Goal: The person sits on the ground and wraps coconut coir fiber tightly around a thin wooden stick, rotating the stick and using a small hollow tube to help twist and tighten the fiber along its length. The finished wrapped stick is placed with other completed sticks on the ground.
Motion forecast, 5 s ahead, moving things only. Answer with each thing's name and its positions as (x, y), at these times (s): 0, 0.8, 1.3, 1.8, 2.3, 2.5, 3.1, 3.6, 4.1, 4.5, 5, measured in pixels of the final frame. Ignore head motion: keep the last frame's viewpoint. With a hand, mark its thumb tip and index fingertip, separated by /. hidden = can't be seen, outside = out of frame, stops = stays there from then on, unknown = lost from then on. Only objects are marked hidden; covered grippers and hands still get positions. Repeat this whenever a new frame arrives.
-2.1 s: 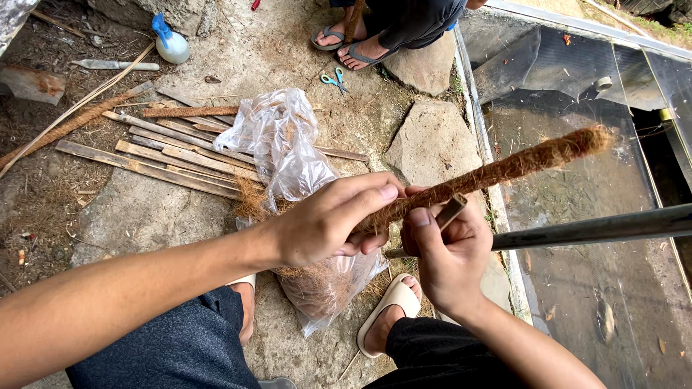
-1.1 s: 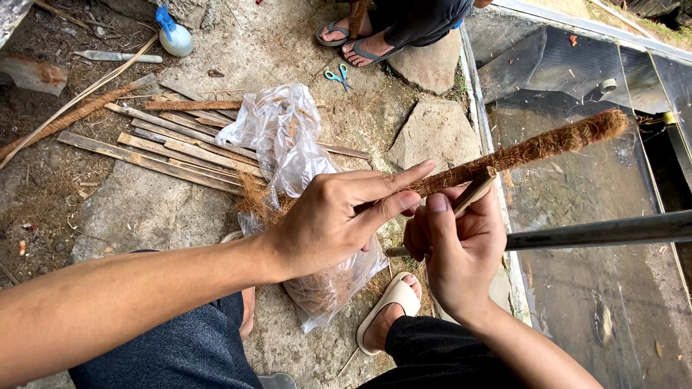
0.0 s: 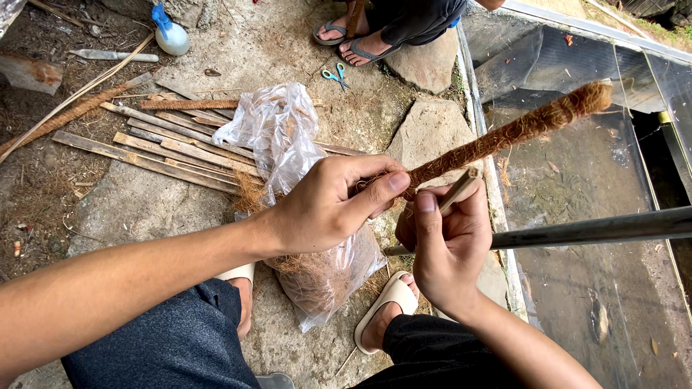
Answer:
coir-wrapped wooden stick: (438, 168) (436, 195) (436, 170) (432, 160) (432, 169) (434, 166) (434, 187) (436, 182) (430, 172) (422, 152) (423, 157)
small hollow bamboo tube: (452, 194) (448, 221) (455, 190) (439, 202) (439, 204) (441, 201) (447, 205) (448, 192) (446, 210) (454, 224) (454, 212)
left hand: (400, 183)/(404, 195) (388, 200)/(420, 204) (394, 194)/(405, 200) (400, 185)/(398, 194) (397, 193)/(403, 180) (394, 192)/(403, 181) (395, 194)/(428, 193) (399, 195)/(401, 209) (397, 190)/(392, 196) (389, 172)/(389, 179) (387, 172)/(391, 200)
right hand: (425, 199)/(431, 196) (413, 215)/(409, 182) (428, 193)/(427, 191) (417, 204)/(434, 215) (416, 209)/(433, 222) (415, 206)/(433, 216) (418, 211)/(413, 179) (420, 200)/(428, 191) (422, 207)/(436, 211) (424, 213)/(441, 218) (423, 199)/(441, 215)

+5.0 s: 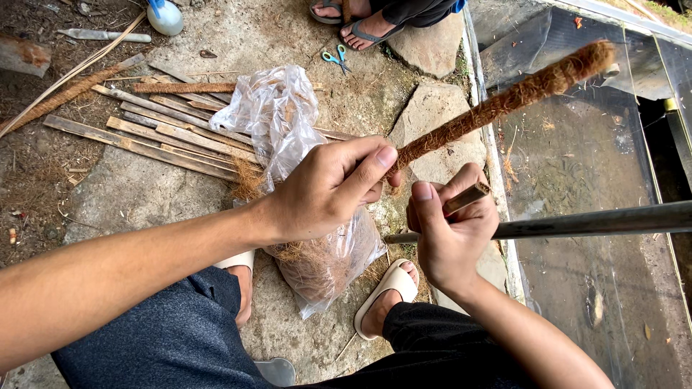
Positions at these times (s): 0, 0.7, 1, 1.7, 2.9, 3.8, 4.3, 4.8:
coir-wrapped wooden stick: (427, 143) (432, 174) (435, 162) (429, 143) (430, 169) (429, 151) (421, 138) (418, 220)
small hollow bamboo tube: (457, 201) (446, 199) (453, 189) (449, 184) (447, 192) (451, 169) (450, 192) (415, 161)
left hand: (389, 158)/(392, 187) (383, 179)/(416, 183) (398, 186)/(401, 194) (400, 166)/(393, 183) (395, 176)/(408, 189) (402, 172)/(410, 168) (387, 156)/(395, 173) (390, 224)/(376, 235)
right hand: (425, 187)/(445, 203) (406, 195)/(408, 204) (419, 183)/(422, 185) (426, 182)/(440, 193) (421, 190)/(433, 180) (424, 173)/(425, 176) (420, 184)/(433, 195) (402, 157)/(411, 185)

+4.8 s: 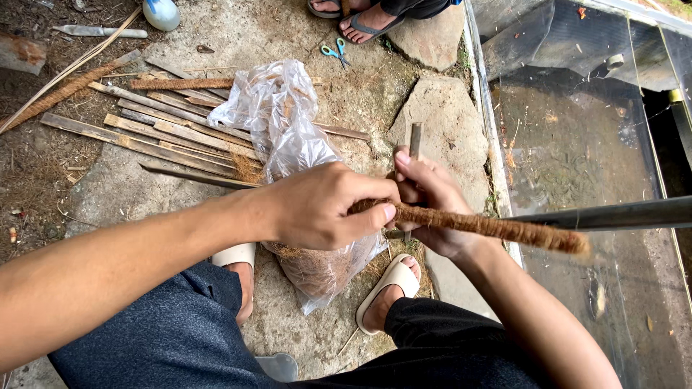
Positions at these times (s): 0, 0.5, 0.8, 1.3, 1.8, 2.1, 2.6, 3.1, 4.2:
coir-wrapped wooden stick: (416, 215) (397, 253) (378, 223) (382, 157) (392, 134) (413, 180) (377, 244) (364, 187) (424, 161)
small hollow bamboo tube: (413, 155) (393, 184) (406, 179) (426, 192) (426, 204) (421, 167) (393, 172) (396, 187) (445, 195)
left hand: (388, 220)/(374, 231) (377, 250)/(358, 246) (352, 224)/(357, 213) (374, 167)/(355, 160) (379, 153)/(376, 139) (386, 190)/(391, 188) (365, 243)/(356, 224) (371, 198)/(359, 194) (394, 166)/(414, 174)
right hand: (400, 151)/(410, 180) (375, 191)/(391, 206) (385, 181)/(390, 204) (400, 181)/(396, 204) (401, 193)/(398, 217) (410, 161)/(413, 192) (380, 180)/(395, 208) (378, 187)/(378, 214) (410, 178)/(408, 150)

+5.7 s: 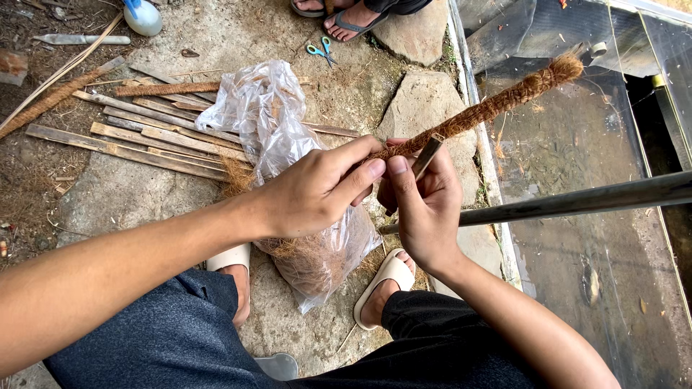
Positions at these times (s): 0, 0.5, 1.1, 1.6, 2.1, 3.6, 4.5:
coir-wrapped wooden stick: (405, 146) (400, 148) (389, 117) (409, 214) (391, 247) (396, 133) (399, 144)
small hollow bamboo tube: (423, 161) (437, 156) (429, 175) (413, 149) (398, 181) (430, 170) (426, 160)
left hand: (378, 168)/(387, 169) (382, 167)/(381, 161) (374, 139)/(368, 146) (382, 214)/(376, 227) (369, 246)/(344, 240) (376, 151)/(376, 153) (370, 153)/(368, 185)
right hand: (397, 166)/(391, 147) (421, 161)/(419, 168) (410, 182)/(403, 194) (406, 152)/(414, 174) (388, 186)/(394, 209) (408, 170)/(406, 190) (399, 159)/(393, 141)

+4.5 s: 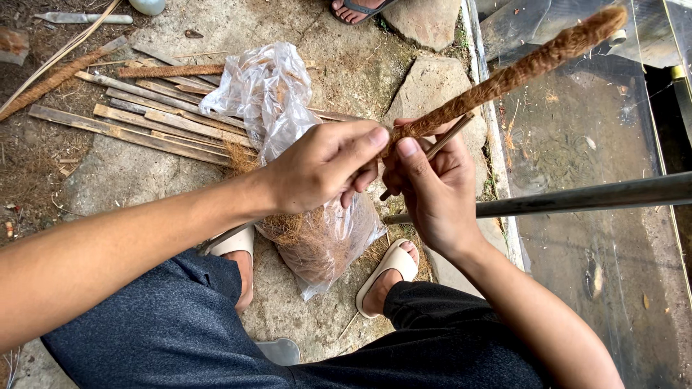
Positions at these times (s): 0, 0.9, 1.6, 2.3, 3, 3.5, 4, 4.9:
coir-wrapped wooden stick: (409, 131) (408, 135) (454, 283) (421, 273) (392, 155) (393, 122) (402, 125) (412, 140)
small hollow bamboo tube: (436, 148) (405, 197) (426, 204) (409, 193) (438, 177) (427, 178) (433, 176) (445, 163)
left hand: (378, 140)/(375, 173) (385, 159)/(380, 179) (427, 301)/(418, 289) (400, 275)/(394, 263) (377, 169)/(361, 159) (373, 137)/(359, 149) (377, 139)/(374, 162) (394, 166)/(405, 154)
right hand: (408, 147)/(402, 128) (424, 140)/(431, 159) (420, 241)/(434, 225) (390, 212)/(403, 208) (414, 172)/(426, 173) (396, 170)/(412, 174) (403, 161)/(425, 163) (419, 156)/(417, 146)

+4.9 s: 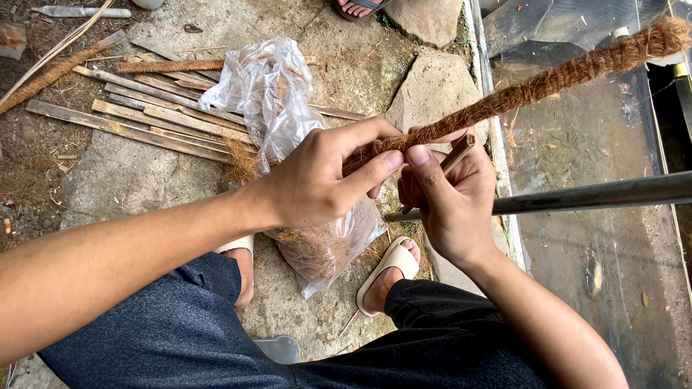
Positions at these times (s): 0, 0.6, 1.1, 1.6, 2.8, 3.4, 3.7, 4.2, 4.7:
coir-wrapped wooden stick: (415, 137) (410, 131) (413, 151) (411, 129) (409, 135) (400, 119) (401, 119) (407, 160) (396, 252)
small hollow bamboo tube: (450, 161) (452, 162) (443, 171) (443, 146) (432, 152) (442, 152) (432, 163) (415, 143) (383, 175)
left hand: (397, 164)/(408, 152) (386, 147)/(388, 177) (388, 175)/(397, 175) (383, 150)/(376, 161) (386, 157)/(393, 160) (379, 140)/(365, 154) (382, 143)/(368, 156) (376, 175)/(369, 177) (372, 245)/(357, 231)
right hand: (422, 153)/(421, 143) (418, 157)/(426, 163) (410, 166)/(412, 135) (417, 145)/(412, 148) (406, 153)/(400, 135) (422, 156)/(421, 169) (407, 165)/(413, 178) (410, 171)/(408, 189) (369, 185)/(381, 203)

